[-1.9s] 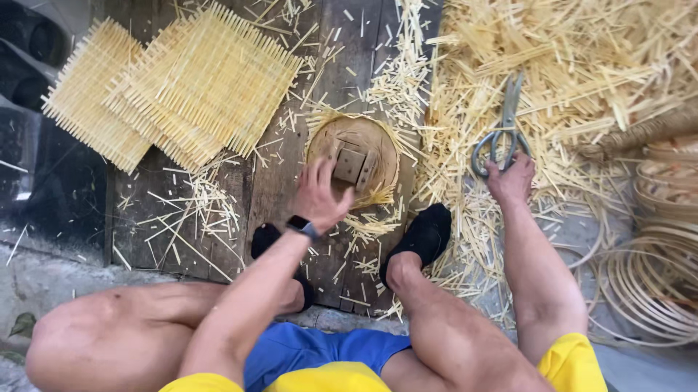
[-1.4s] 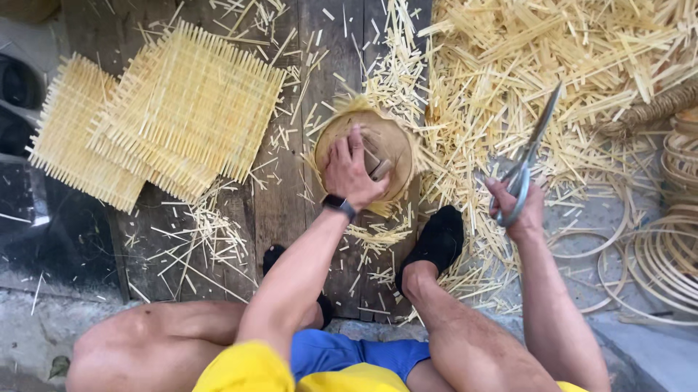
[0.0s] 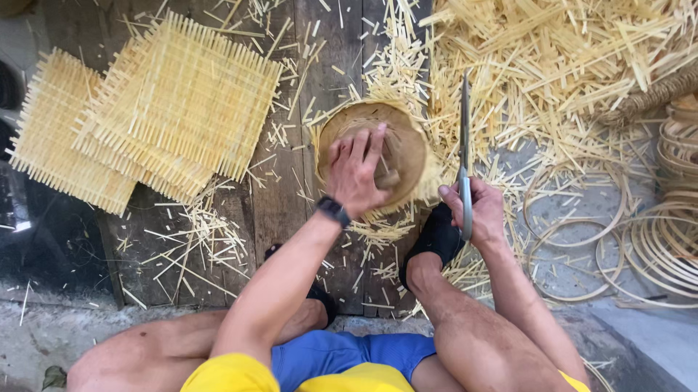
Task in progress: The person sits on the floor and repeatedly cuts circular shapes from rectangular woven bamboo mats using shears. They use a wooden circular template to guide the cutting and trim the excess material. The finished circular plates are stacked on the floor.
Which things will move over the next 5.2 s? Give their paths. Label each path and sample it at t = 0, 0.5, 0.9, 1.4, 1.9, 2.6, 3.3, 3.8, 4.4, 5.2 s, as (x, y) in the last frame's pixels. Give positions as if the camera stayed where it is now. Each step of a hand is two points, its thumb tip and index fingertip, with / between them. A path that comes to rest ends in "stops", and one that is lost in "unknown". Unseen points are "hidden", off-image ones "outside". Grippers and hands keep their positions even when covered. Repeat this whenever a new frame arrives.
large metal shears: (464, 169) (426, 173) (450, 172) (446, 152) (445, 144) (449, 147) (449, 147) (445, 149) (434, 142) (438, 147)
round wooden template: (371, 155) (367, 155) (371, 158) (379, 157) (388, 162) (374, 161) (378, 163) (377, 165) (384, 169) (387, 170)
round woven bamboo plate: (372, 156) (367, 156) (371, 159) (380, 159) (387, 166) (373, 162) (376, 164) (375, 165) (381, 168) (386, 168)
left hand: (390, 184)/(378, 128) (386, 183)/(378, 123) (402, 178)/(360, 127) (405, 180)/(371, 126) (400, 193)/(391, 131) (407, 172)/(373, 126) (395, 196)/(407, 148) (411, 181)/(372, 130) (402, 198)/(398, 147) (394, 199)/(385, 140)
right hand: (440, 190)/(449, 197) (412, 191)/(420, 204) (445, 189)/(474, 178) (453, 167)/(475, 160) (455, 163)/(478, 152) (458, 160)/(479, 152) (461, 156)/(479, 148) (453, 162)/(478, 151) (449, 157)/(471, 149) (452, 167)/(476, 152)

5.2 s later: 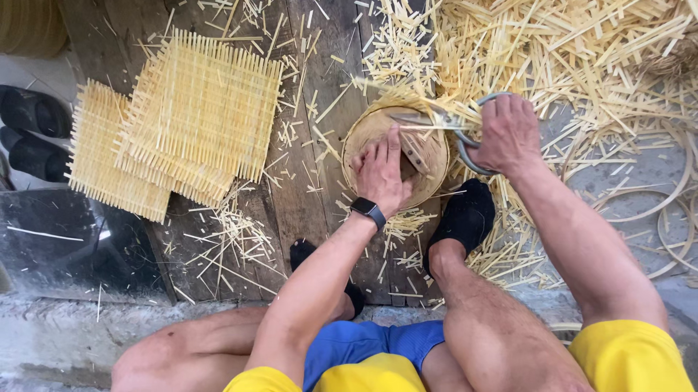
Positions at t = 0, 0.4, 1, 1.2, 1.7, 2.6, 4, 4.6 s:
large metal shears: (453, 122) (457, 120) (466, 126) (452, 122) (536, 78) (525, 86) stops
round wooden template: (395, 156) (394, 156) (392, 163) (391, 164) (400, 164) (402, 179) (402, 139) (404, 143)
round woven bamboo plate: (395, 154) (394, 156) (392, 164) (391, 165) (400, 165) (402, 178) (402, 139) (394, 141)
left hand: (407, 185)/(386, 125) (394, 186)/(405, 127) (386, 193)/(421, 151) (382, 197)/(422, 159) (404, 179)/(394, 135) (384, 138)/(378, 124) (386, 182)/(383, 176) (388, 168)/(380, 134)
right hand: (472, 141)/(499, 121) (474, 134)/(500, 115) (472, 132)/(498, 121) (468, 137)/(494, 112) (512, 121)/(548, 98) (438, 153)/(448, 145) (437, 168)/(433, 173) (422, 161)/(430, 137)

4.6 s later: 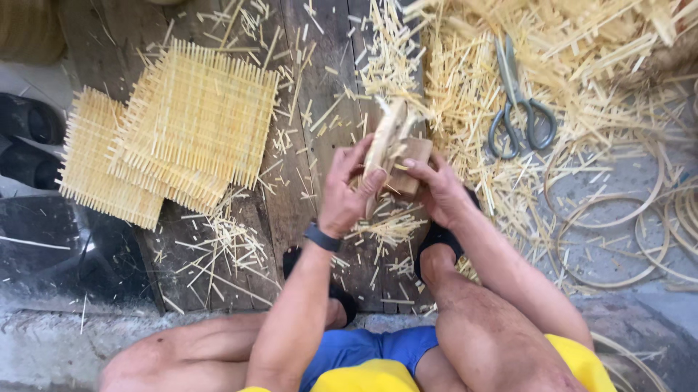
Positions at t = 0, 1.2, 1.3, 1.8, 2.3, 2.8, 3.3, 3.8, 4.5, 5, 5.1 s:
round wooden template: (390, 152) (443, 193) (436, 201) (474, 213) (478, 212) (470, 205) (471, 196) (475, 193) (399, 110) (383, 85) (383, 85)
round woven bamboo plate: (381, 150) (362, 147) (364, 144) (368, 135) (342, 116) outside hidden hidden hidden hidden hidden
rectangular woven bamboo mat: (214, 112) (214, 112) (214, 112) (214, 112) (214, 112) (214, 112) (214, 112) (214, 112) (214, 112) (172, 44) (175, 35)
left hand: (376, 176)/(367, 143) (391, 135)/(360, 107) (420, 142)/(390, 113) (428, 162)/(412, 140) (346, 166)/(356, 147) outside outside outside (346, 68)/(355, 67) (255, 70)/(195, 32) (258, 78)/(201, 41)
right hand: (408, 169)/(416, 147) (494, 200)/(459, 178) (491, 205)/(455, 182) (500, 227)/(464, 205) (494, 231)/(464, 213) (475, 190)/(448, 180) (478, 174)/(449, 166) (462, 168)/(434, 160) (477, 80)/(435, 83) (458, 122)/(461, 117) (456, 125)/(461, 121)

